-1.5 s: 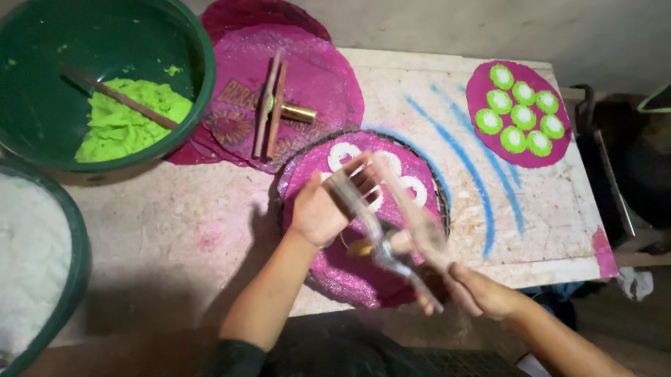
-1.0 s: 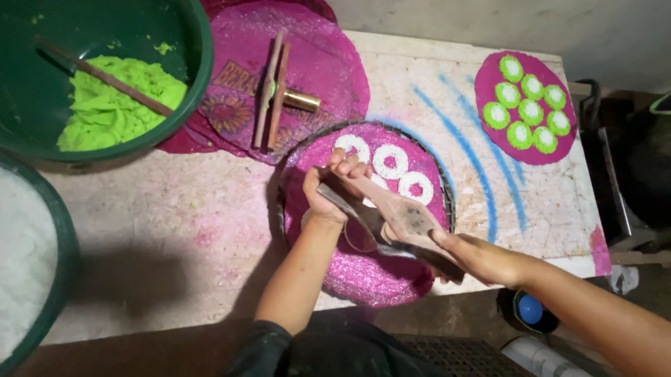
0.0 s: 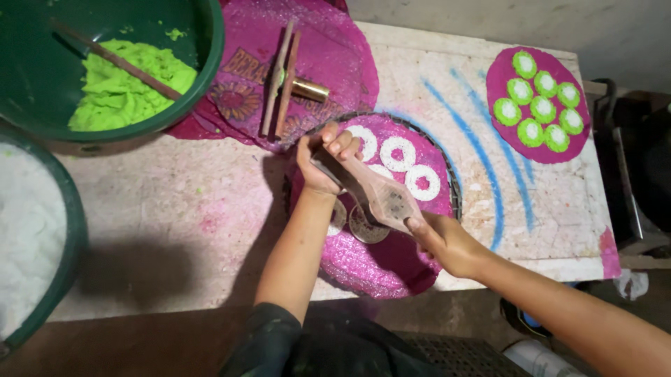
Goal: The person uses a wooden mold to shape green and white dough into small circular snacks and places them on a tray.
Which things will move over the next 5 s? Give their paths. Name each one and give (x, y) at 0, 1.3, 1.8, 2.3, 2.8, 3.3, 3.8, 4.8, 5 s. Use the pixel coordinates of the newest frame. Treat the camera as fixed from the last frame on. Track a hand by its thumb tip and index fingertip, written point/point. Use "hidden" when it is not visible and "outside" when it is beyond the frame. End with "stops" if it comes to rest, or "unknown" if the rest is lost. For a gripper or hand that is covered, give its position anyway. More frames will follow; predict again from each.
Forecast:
grey wooden dough press with brass nozzle: (382, 199) (549, 276) (459, 242) (435, 213) (437, 196) (460, 220) (523, 253) outside outside
thin pale ring mold: (369, 224) (418, 221) (425, 220) (425, 220) (425, 220) (425, 220) (431, 221) (419, 358) hidden
left hand: (310, 135)/(323, 144) (419, 244)/(412, 190) (410, 154)/(448, 154) (371, 146)/(383, 158) (380, 130)/(389, 142) (407, 162)/(423, 179) (424, 246)/(417, 188) (339, 321)/(355, 269) (226, 321)/(239, 278)
right hand: (412, 219)/(414, 239) (588, 330)/(519, 287) (488, 254)/(465, 280) (464, 224)/(462, 253) (465, 212)/(460, 222) (500, 239)/(493, 263) (552, 288)/(500, 290) outside outside

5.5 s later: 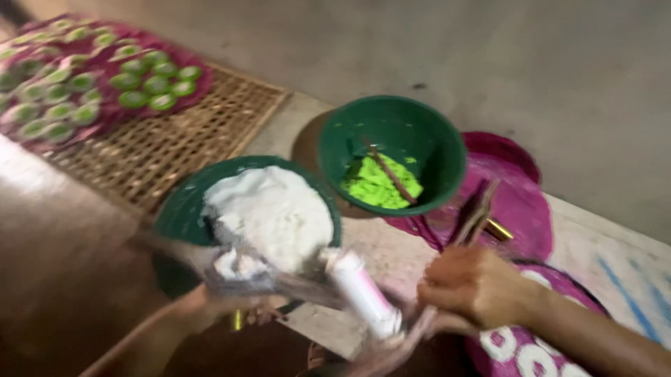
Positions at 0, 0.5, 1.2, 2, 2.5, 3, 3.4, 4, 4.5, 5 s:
grey wooden dough press with brass nozzle: (304, 288) (174, 215) (174, 228) (227, 190) (227, 186) (232, 191) (254, 217) (243, 213) (247, 209) (206, 180)
reddish wooden spatula: (299, 305) (299, 305) (285, 242) (311, 216) (312, 228) (320, 222) (354, 212) (317, 210) (325, 199) (269, 220)
left hand: (257, 301)/(271, 300) (199, 233)/(190, 217) (198, 225)/(177, 215) (244, 202)/(226, 178) (242, 192)/(214, 161) (240, 202)/(228, 171) (275, 231)/(269, 199) (250, 224)/(248, 200) (256, 213)/(252, 188) (219, 194)/(202, 166)
right hand: (430, 326)/(430, 297) (262, 247)/(260, 237) (289, 234)/(274, 230) (338, 246)/(316, 224) (321, 243)/(308, 226) (327, 232)/(311, 215) (298, 224)/(285, 214) (317, 212)/(308, 210) (273, 209)/(268, 204) (293, 227)/(266, 206)

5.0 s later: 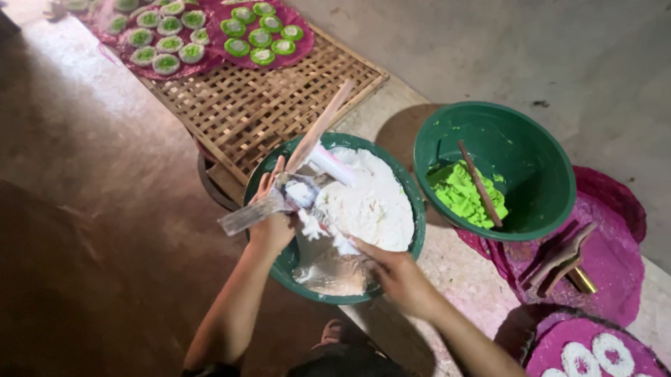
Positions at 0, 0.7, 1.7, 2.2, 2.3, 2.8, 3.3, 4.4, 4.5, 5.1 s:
grey wooden dough press with brass nozzle: (295, 186) (313, 171) outside outside outside outside outside outside outside outside
reddish wooden spatula: (346, 243) (286, 276) stops
left hand: (303, 203)/(294, 171) (321, 204)/(324, 198) outside outside outside outside outside outside outside outside
right hand: (375, 262)/(354, 233) (382, 255)/(379, 214) outside outside outside outside outside outside outside outside

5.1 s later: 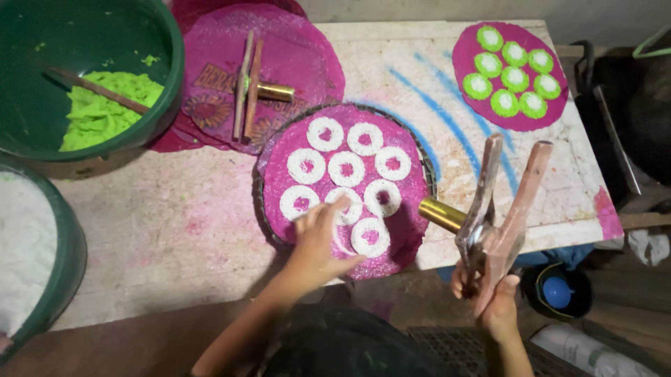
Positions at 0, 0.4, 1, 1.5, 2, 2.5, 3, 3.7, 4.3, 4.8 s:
grey wooden dough press with brass nozzle: (488, 239) (339, 145) (210, 187) (207, 188) (200, 190) stops
brown wooden dough press with brass nozzle: (250, 89) (250, 89) (250, 89) (248, 85) (269, 137) (319, 142) (325, 138) (364, 113) (221, 231) (65, 306)
thin pale ring mold: (351, 232) (207, 236) hidden hidden hidden (183, 244) stops
left hand: (361, 260)/(342, 197) (226, 252)/(169, 214) (194, 222)/(166, 192) (188, 216)/(152, 182) (201, 78)/(226, 65) (262, 91)/(272, 111) (277, 88)/(284, 97) (294, 176)/(297, 168) (233, 228)/(247, 197) (76, 317)/(120, 298)
right hand: (522, 281)/(462, 259) (340, 215)/(342, 189) (191, 243)/(205, 215) (235, 117)/(268, 83) (312, 145)/(317, 183) (342, 150)/(357, 155) (348, 146)/(360, 158) (389, 130)/(384, 152) (283, 248)/(297, 208) (37, 316)/(81, 289)

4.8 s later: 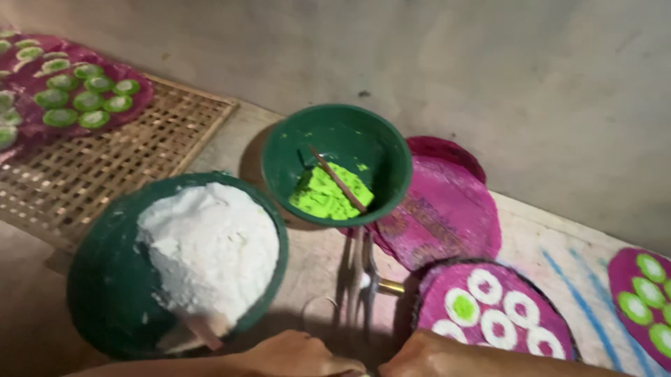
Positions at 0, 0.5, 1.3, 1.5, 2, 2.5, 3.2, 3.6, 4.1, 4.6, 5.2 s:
brown wooden dough press with brass nozzle: (369, 372) (254, 211) (264, 124) (268, 129) (267, 127) (269, 126) (311, 160) (286, 156) (283, 133) (296, 147) (294, 125)
dark brown wooden spatula: (339, 182) (339, 182) (339, 182) (320, 175) (340, 184) (334, 217) (375, 179) (348, 173) (333, 162) (343, 166) (341, 154)
left hand: outside/(359, 374) (224, 232)/(255, 224) (277, 146)/(273, 139) (282, 146)/(273, 135) (281, 145)/(272, 130) (282, 141)/(276, 131) (319, 167)/(329, 156) (298, 164)/(302, 154) (299, 155)/(298, 131) (307, 159)/(308, 140) (307, 143)/(300, 116)
right hand: outside/(402, 370) (353, 182)/(349, 174) (281, 195)/(283, 174) (295, 163)/(296, 159) (344, 177)/(337, 174) (335, 214)/(327, 210) (355, 185)/(353, 180) (352, 170)/(348, 164) (335, 153)/(334, 148) (337, 163)/(333, 163) (341, 169)/(339, 158)

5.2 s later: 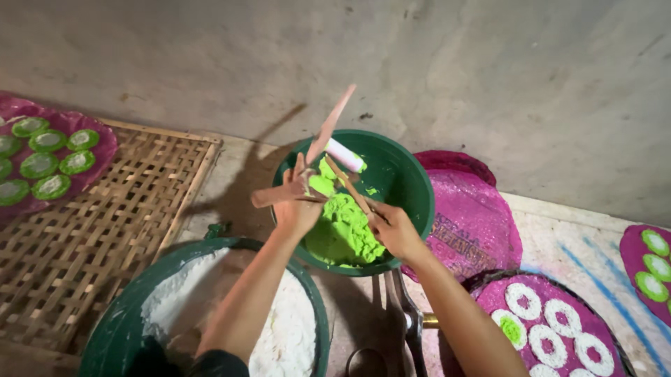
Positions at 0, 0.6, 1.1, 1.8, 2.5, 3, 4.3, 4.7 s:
brown wooden dough press with brass nozzle: (307, 180) (335, 197) (311, 201) (315, 210) (301, 195) (309, 196) (460, 368) outside
dark brown wooden spatula: (352, 191) (361, 216) (361, 204) (372, 210) (360, 202) (357, 206) (362, 247) (362, 247)
left hand: (324, 195)/(310, 166) (330, 208)/(333, 184) (325, 217)/(318, 200) (326, 228)/(322, 195) (321, 205)/(313, 182) (317, 203)/(315, 187) outside/(447, 358) outside
right hand: (369, 219)/(361, 204) (359, 221)/(363, 225) (379, 208)/(374, 203) (383, 219)/(383, 217) (374, 212)/(372, 206) (368, 219)/(361, 215) outside outside

